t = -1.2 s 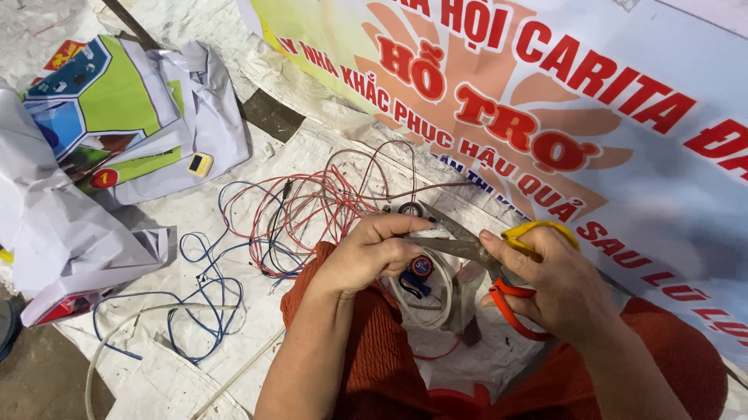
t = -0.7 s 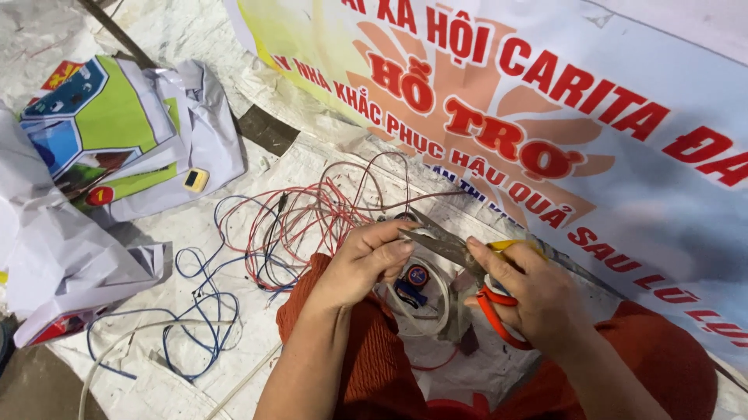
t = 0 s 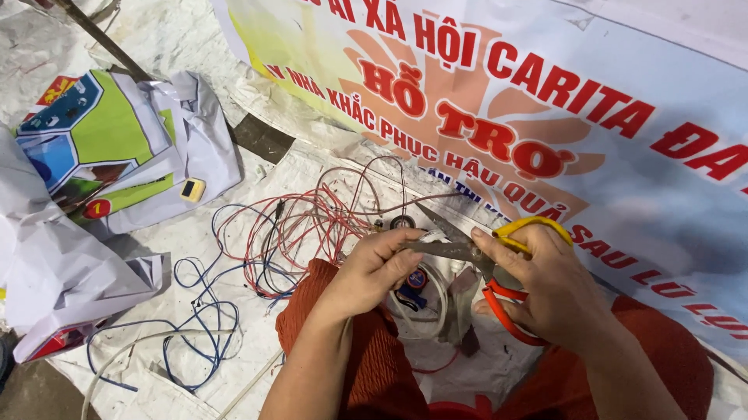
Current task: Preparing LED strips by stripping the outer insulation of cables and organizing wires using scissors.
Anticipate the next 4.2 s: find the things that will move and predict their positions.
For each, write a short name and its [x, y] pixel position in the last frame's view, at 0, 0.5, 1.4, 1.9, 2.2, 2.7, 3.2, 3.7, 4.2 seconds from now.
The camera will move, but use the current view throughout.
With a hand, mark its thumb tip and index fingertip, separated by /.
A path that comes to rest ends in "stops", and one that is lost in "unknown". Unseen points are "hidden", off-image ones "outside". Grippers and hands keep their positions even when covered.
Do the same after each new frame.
scissors with red and yellow handles: [479, 257] [473, 263] [474, 261] [487, 249] [500, 245] [521, 219] [499, 210] stops
white LED strip with wire lead: [437, 280] [440, 276] [440, 279] [440, 281] [434, 270] [444, 285] stops
left hand: [417, 258]/[429, 245] [414, 258]/[425, 249] [426, 261]/[434, 243] [429, 250]/[441, 245] [428, 248]/[428, 216] [444, 244]/[460, 247] [448, 251]/[440, 282] [451, 258]/[458, 274] [449, 252]/[463, 255]
right hand: [477, 304]/[474, 237] [467, 309]/[468, 241] [464, 302]/[473, 234] [470, 290]/[492, 213] [479, 277]/[497, 211] [488, 256]/[495, 212] [481, 255]/[474, 206] [482, 251]/[472, 205] [482, 241]/[470, 215]

